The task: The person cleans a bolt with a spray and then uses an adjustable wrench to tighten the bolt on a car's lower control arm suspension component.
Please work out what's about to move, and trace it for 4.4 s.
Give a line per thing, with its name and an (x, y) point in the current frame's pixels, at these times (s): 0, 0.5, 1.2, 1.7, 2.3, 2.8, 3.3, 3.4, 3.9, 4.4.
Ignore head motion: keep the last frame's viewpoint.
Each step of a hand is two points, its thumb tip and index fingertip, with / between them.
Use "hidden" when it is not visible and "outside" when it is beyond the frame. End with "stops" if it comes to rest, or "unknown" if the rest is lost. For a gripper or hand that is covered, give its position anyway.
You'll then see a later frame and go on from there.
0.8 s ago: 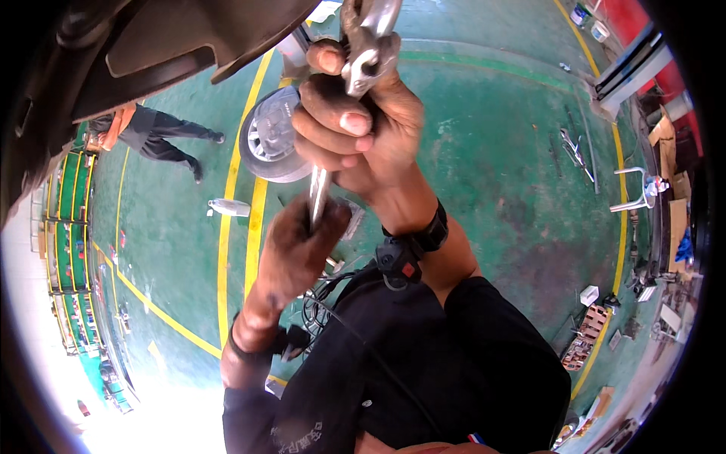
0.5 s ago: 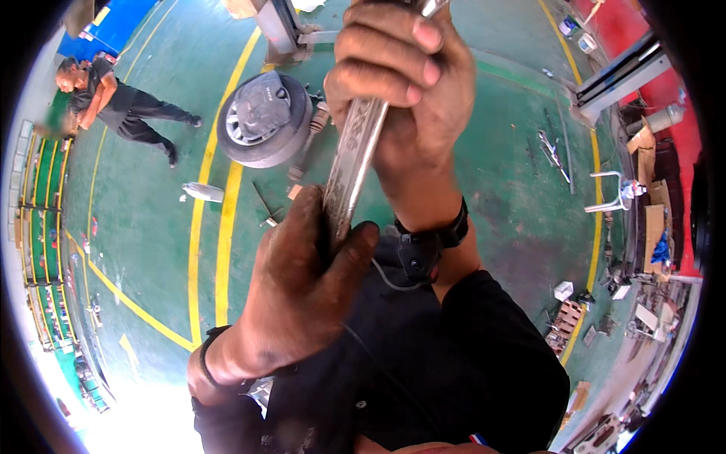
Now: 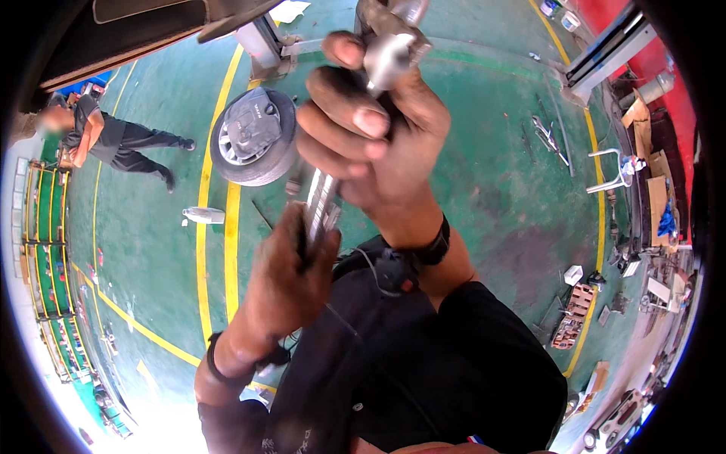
silver adjustable wrench: (357, 113) (321, 63) (305, 65) (294, 69) (318, 46) (325, 63) (327, 78) (340, 87) (292, 147) (259, 159)
left hand: (328, 237)/(318, 232) (313, 115)/(310, 111) (314, 127)/(315, 130) (306, 119)/(309, 118) (306, 113)/(303, 100) (313, 125)/(297, 131) (306, 158)/(299, 160) (311, 160)/(306, 164) (285, 207)/(282, 220) (273, 218)/(272, 241)
right hand: (422, 34)/(357, 50) (381, 8)/(306, 18) (380, 23)/(304, 17) (359, 16)/(293, 19) (363, 29)/(301, 40) outside/(325, 36) (382, 28)/(313, 68) (380, 41)/(320, 71) outside outside

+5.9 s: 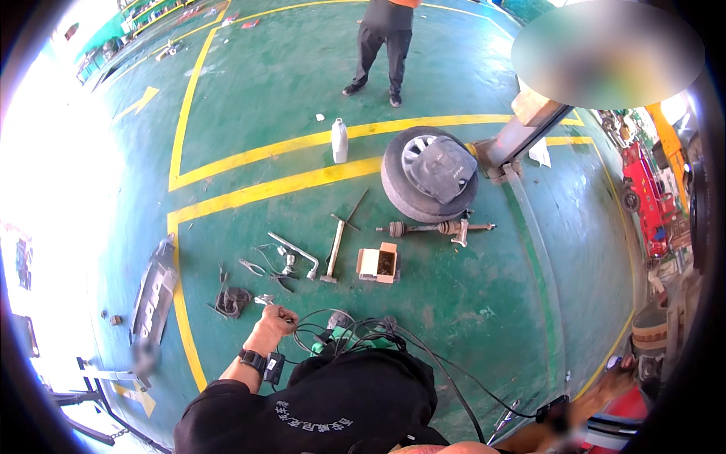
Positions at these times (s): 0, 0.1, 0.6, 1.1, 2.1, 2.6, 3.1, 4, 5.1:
silver adjustable wrench: (276, 309) (273, 308) (304, 277) (293, 285) (297, 284) (299, 284) (309, 276) (453, 309) (595, 299)
left hand: (283, 304)/(277, 311) (281, 304)/(275, 310) (310, 280)/(299, 290) (301, 289)/(292, 298) unknown
right hand: (633, 349)/(639, 346) (634, 348)/(639, 345) (637, 339)/(639, 338) (637, 336)/(636, 336) (632, 348)/(632, 349) (633, 353)/(634, 353) (629, 354)/(628, 350) (455, 314)/(452, 308) (605, 308)/(598, 301)

